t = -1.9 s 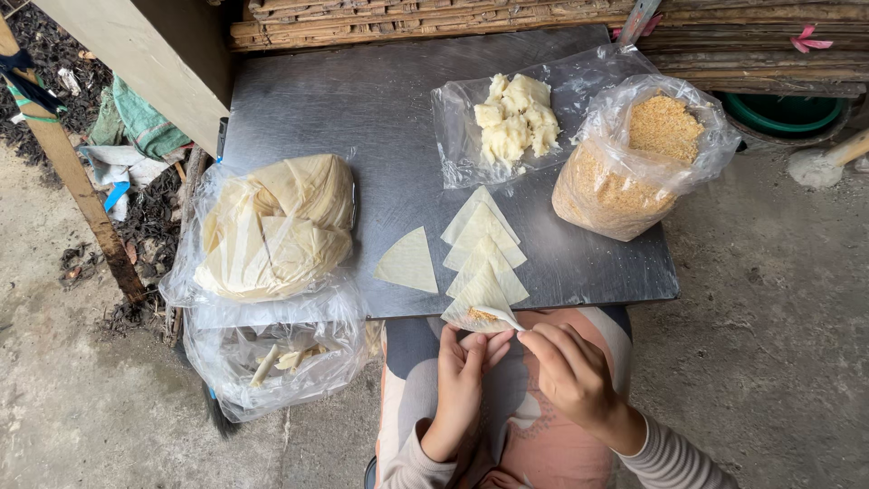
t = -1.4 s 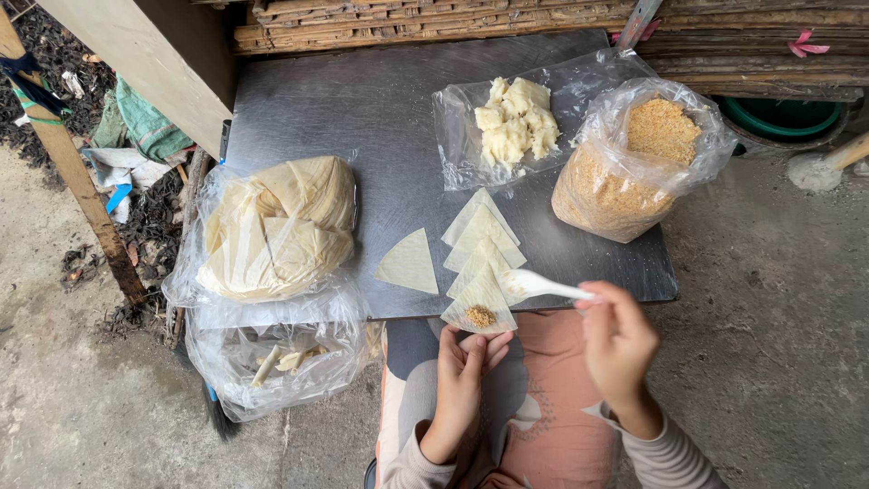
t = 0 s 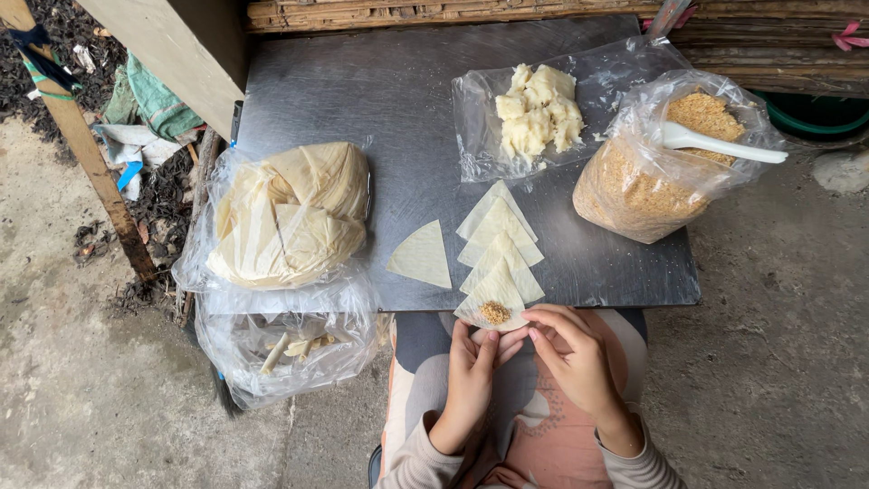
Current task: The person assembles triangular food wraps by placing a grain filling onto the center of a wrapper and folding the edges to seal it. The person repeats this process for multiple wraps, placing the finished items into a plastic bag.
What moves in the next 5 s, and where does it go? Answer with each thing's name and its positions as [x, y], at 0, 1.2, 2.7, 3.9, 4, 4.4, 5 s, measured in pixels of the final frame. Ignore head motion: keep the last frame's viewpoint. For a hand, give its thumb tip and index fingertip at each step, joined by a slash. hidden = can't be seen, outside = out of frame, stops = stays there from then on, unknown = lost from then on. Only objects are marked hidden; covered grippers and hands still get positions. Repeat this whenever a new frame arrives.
pale triangular wrapper: [493, 304] [492, 301] [497, 293] [496, 290] stops
left hand: [492, 330]/[492, 309] [481, 330]/[466, 314] [491, 318]/[492, 302] [483, 312]/[492, 295] [484, 310]/[493, 293] [485, 308]/[489, 294] [483, 306]/[493, 283]
right hand: [533, 331]/[527, 312] [509, 320]/[509, 309] [512, 309]/[514, 299] [506, 314]/[509, 299] [503, 307]/[507, 296] [501, 295]/[504, 291] [502, 296]/[505, 290]

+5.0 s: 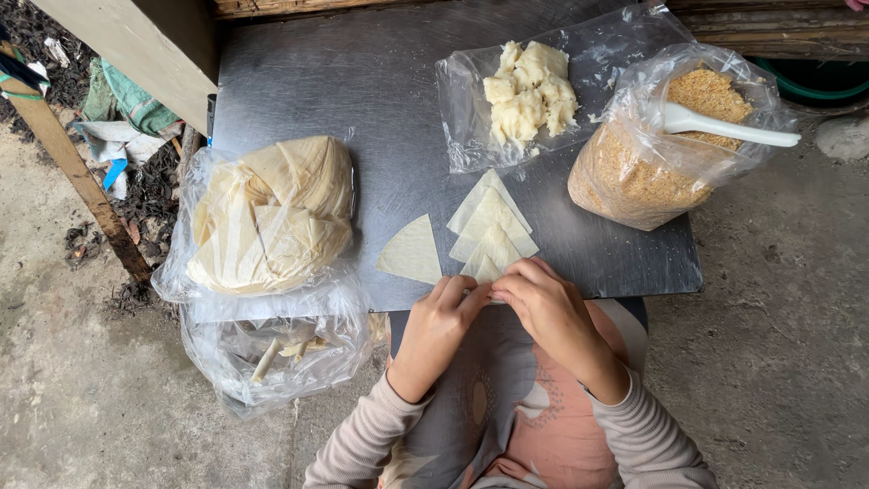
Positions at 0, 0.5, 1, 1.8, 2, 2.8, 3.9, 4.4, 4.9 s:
pale triangular wrapper: [489, 283] [488, 280] [487, 278] [485, 275] [485, 275] [486, 268] [482, 259] [487, 268] [298, 347]
left hand: [477, 306]/[486, 283] [476, 301]/[484, 283] [478, 297]/[482, 281] [480, 293]/[479, 272] [483, 291]/[481, 274] [481, 284]/[479, 268] [478, 280]/[475, 249] [475, 277]/[475, 263] [299, 359]/[284, 349]
right hand: [497, 295]/[499, 288] [495, 293]/[497, 283] [496, 287]/[494, 275] [494, 283]/[494, 274] [496, 283]/[492, 273] [491, 276]/[491, 266] [498, 264]/[488, 249] [514, 273]/[509, 251] [547, 278]/[547, 260]

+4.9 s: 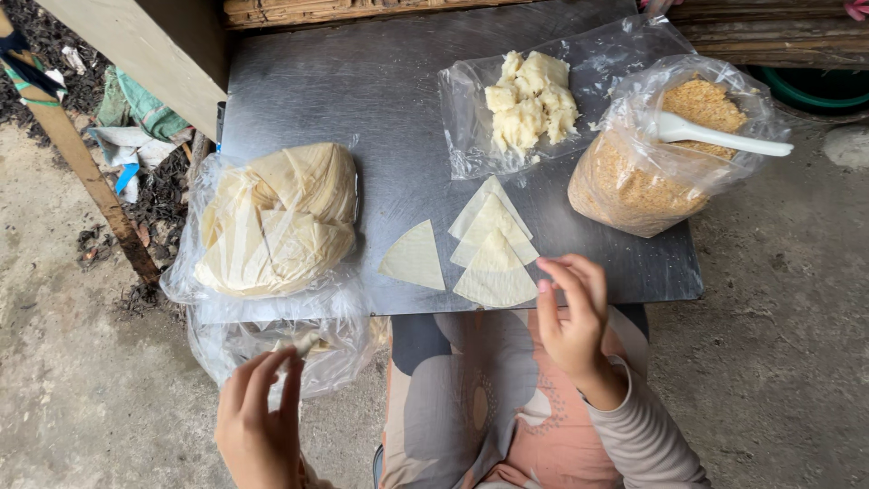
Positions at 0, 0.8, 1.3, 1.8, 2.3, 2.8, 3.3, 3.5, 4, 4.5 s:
white plastic spoon: [717, 137] [693, 139] [782, 114] [713, 130] [765, 127] [576, 277] [517, 300] [523, 293] [719, 128] [703, 144]
pale triangular wrapper: [494, 276] [498, 276] [497, 278] [500, 280] [505, 290] stops
left hand: [299, 358]/[285, 349] [479, 312]/[482, 288] [475, 311]/[477, 298] [476, 307]/[476, 298] [496, 326]/[499, 301] [466, 327]/[473, 310] [471, 318]/[472, 306] [478, 315]/[477, 302] [496, 326]/[500, 297] [492, 321]/[498, 300]
right hand: [544, 282]/[543, 263] [727, 154]/[741, 141] [832, 113]/[818, 116] [786, 101]/[763, 108] outside [634, 277]/[629, 270] [558, 336]/[550, 322] [555, 330]/[556, 319] [801, 167]/[807, 151] [530, 332]/[529, 321]

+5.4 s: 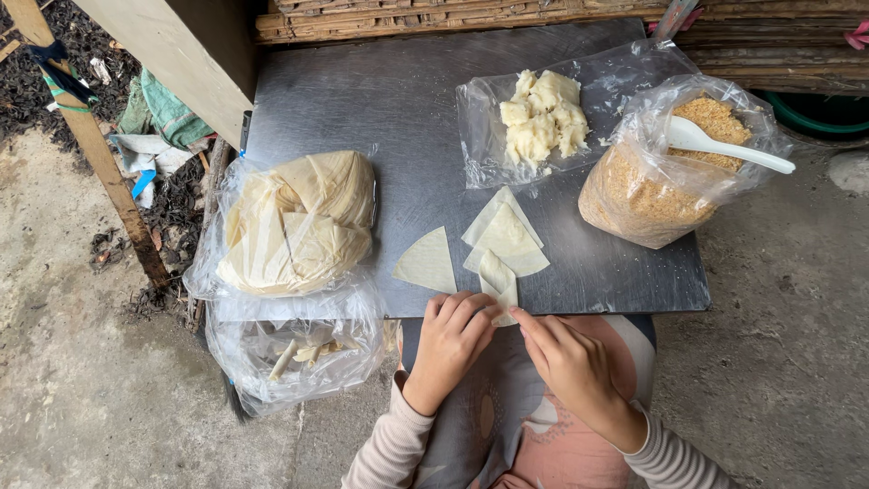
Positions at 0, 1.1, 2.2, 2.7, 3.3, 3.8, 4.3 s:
pale triangular wrapper: [498, 285] [495, 281] [486, 281] [487, 277] stops
left hand: [493, 325]/[496, 306] [486, 299]/[490, 287] [486, 303]/[483, 291] [481, 301]/[483, 288] [479, 298]/[483, 283] [472, 293]/[483, 269] [479, 289]/[483, 272]
right hand: [527, 334]/[516, 309] [509, 293]/[513, 283] [496, 293]/[501, 283] [500, 287]/[499, 281] [494, 288]/[497, 279] [493, 282]/[494, 273] [497, 281]/[493, 271]

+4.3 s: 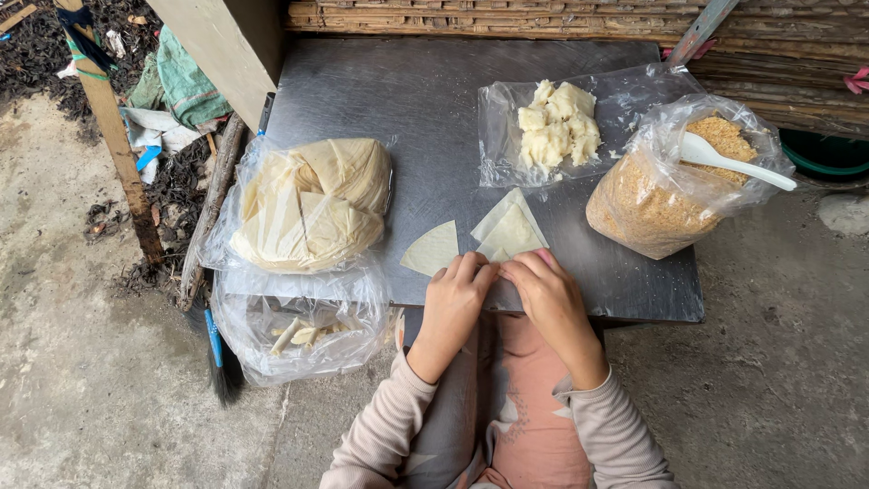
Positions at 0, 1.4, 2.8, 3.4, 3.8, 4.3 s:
pale triangular wrapper: [498, 264] [501, 263] [501, 266] [506, 258] [513, 255] [336, 314]
left hand: [490, 280]/[495, 263] [499, 263]/[495, 257] [499, 268]/[496, 258] [496, 264]/[500, 249] [500, 257]/[500, 239] [333, 333]/[316, 318]
right hand: [509, 273]/[505, 263] [508, 265]/[508, 254] [511, 267]/[508, 255] [516, 257]/[512, 238] [555, 254]/[561, 226] [567, 266]/[578, 243]

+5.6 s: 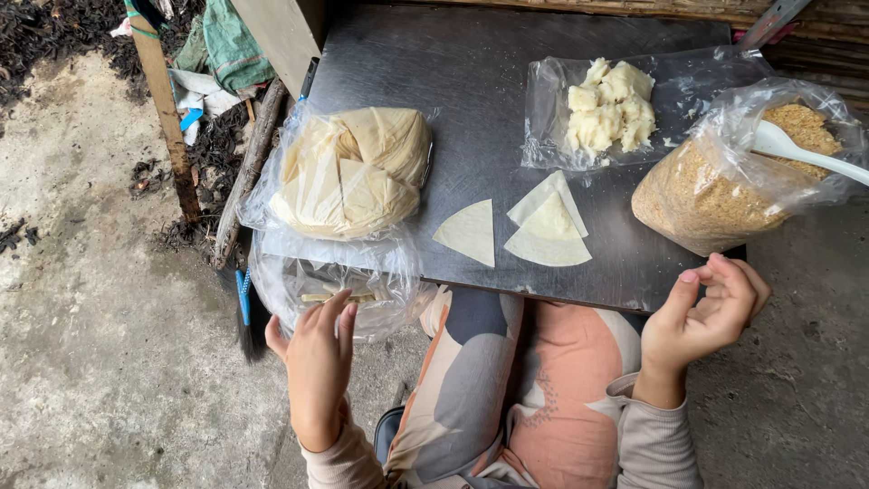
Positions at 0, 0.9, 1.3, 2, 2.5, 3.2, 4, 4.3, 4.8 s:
white plastic spoon: [811, 156] [819, 135] [802, 125] outside [606, 283] [597, 282] [809, 147] stops
pale triangular wrapper: [549, 235] [549, 235] [556, 227] [568, 277] [567, 275] [573, 277] [577, 277] [576, 278] [566, 272]
left hand: [352, 303]/[343, 287] [531, 287]/[538, 269] [547, 252]/[547, 247] [541, 305]/[553, 282] [545, 300]/[543, 294] [553, 303]/[557, 294] [548, 306]/[565, 281] [549, 308]/[565, 285] [547, 308]/[560, 293]
right hand: [696, 271]/[715, 261] outside outside outside [660, 292]/[646, 286] [636, 319]/[635, 310] [784, 265]/[762, 264] [597, 331]/[594, 308] [573, 312]/[587, 287]

